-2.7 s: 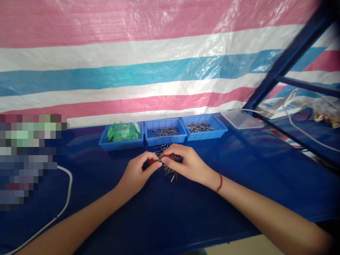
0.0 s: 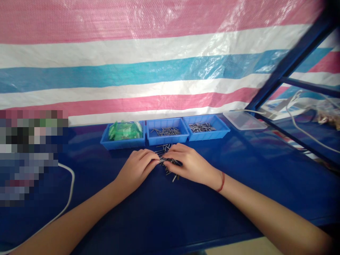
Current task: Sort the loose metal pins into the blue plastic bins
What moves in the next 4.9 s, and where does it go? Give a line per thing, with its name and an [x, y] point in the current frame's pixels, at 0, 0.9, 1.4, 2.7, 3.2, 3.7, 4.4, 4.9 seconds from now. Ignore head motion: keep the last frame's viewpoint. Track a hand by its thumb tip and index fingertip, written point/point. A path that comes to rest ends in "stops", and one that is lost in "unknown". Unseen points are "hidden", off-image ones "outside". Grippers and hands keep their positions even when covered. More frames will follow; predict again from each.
right hand: [166, 164]/[163, 162] [165, 163]/[165, 168] [168, 161]/[169, 165] [174, 150]/[172, 153] [166, 164]/[166, 167] [163, 165]/[164, 168] [165, 163]/[165, 164] [167, 161]/[166, 161]

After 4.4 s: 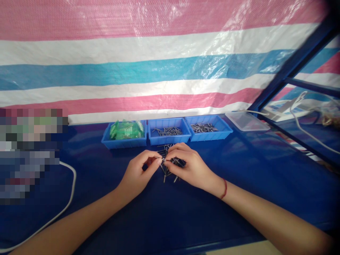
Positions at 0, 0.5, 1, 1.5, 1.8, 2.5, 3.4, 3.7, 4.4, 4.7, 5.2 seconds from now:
metal pin: hidden hidden hidden [162, 161] [164, 162] [164, 161] [165, 158] [202, 120] hidden hidden hidden
left hand: [159, 161]/[160, 161] [160, 161]/[161, 162] [157, 164]/[158, 161] [159, 162]/[158, 164] [160, 163]/[161, 160] [161, 163]/[162, 163] [161, 163]/[162, 161] [169, 179]/[162, 174] [158, 163]/[158, 165] [160, 164]/[161, 168] [164, 168]/[165, 171]
right hand: [167, 163]/[167, 165] [170, 161]/[168, 161] [209, 121]/[209, 117] [169, 162]/[168, 163] [167, 165]/[168, 171] [167, 164]/[166, 169] [168, 160]/[168, 162] [204, 122]/[202, 124] [171, 158]/[169, 154] [166, 164]/[168, 164] [167, 163]/[167, 165]

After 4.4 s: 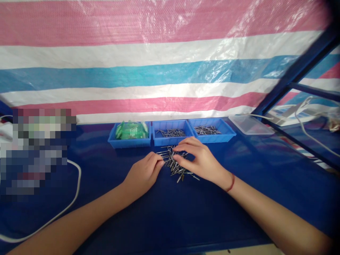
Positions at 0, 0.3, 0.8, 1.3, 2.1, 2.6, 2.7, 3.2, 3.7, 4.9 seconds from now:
left hand: [162, 163]/[162, 165] [164, 163]/[165, 167] [168, 167]/[168, 171] [166, 164]/[165, 165] [165, 171]/[166, 172] [162, 171]/[164, 171] [163, 170]/[163, 171] [166, 164]/[166, 166] [165, 164]/[167, 166] [163, 161]/[163, 162]
right hand: [175, 157]/[173, 154] [171, 163]/[172, 163] [171, 163]/[171, 164] [173, 160]/[172, 163] [202, 128]/[201, 126] [182, 148]/[178, 148] [182, 149]/[177, 150] [169, 168]/[171, 169] [170, 164]/[169, 165] [172, 162]/[171, 165]

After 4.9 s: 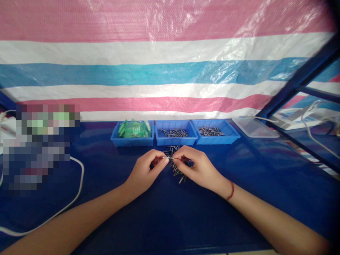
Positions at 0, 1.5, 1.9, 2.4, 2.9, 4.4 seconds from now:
pile of loose metal pins: [178, 162] [174, 157] stops
left hand: [167, 160]/[166, 162] [175, 187]/[180, 166] [170, 172]/[175, 168] [172, 170]/[176, 164] [171, 169]/[174, 166] [171, 174]/[166, 169]
right hand: [176, 161]/[174, 165] [182, 164]/[177, 161] [182, 159]/[181, 162] [174, 161]/[170, 163] [173, 163]/[170, 164] [207, 130]/[208, 125]

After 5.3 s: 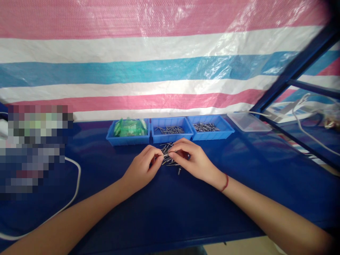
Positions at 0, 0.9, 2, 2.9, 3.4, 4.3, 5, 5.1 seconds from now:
left hand: [162, 159]/[162, 160] [166, 162]/[165, 163] [176, 190]/[186, 178] [164, 164]/[169, 162] [166, 165]/[164, 166] [165, 162]/[164, 163] [167, 164]/[165, 165] [167, 164]/[164, 165]
right hand: [172, 155]/[170, 156] [170, 159]/[168, 160] [194, 131]/[193, 126] [176, 163]/[175, 165] [171, 164]/[169, 166] [169, 158]/[171, 161] stops

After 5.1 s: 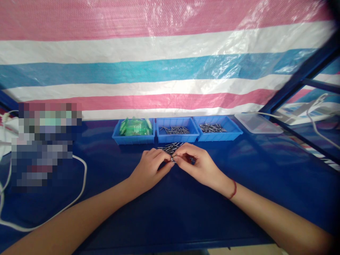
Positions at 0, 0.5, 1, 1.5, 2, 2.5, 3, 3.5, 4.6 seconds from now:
metal pin: [173, 159] [170, 156] [213, 122] hidden hidden hidden hidden hidden hidden
pile of loose metal pins: [172, 149] [172, 149] [172, 149] [172, 149] [179, 155] [173, 155] stops
left hand: [172, 164]/[169, 165] [168, 159]/[166, 160] [169, 164]/[169, 150] [166, 162]/[168, 151] [167, 161]/[171, 155] [171, 166]/[173, 155] [171, 164]/[173, 161] [173, 165]/[172, 164] [169, 161]/[169, 161]
right hand: [175, 159]/[176, 162] [176, 157]/[175, 160] [213, 119]/[210, 121] [201, 175]/[199, 161] [191, 165]/[194, 166] [180, 160]/[180, 163] [178, 164]/[176, 166] [175, 159]/[177, 164] [179, 158]/[179, 162]

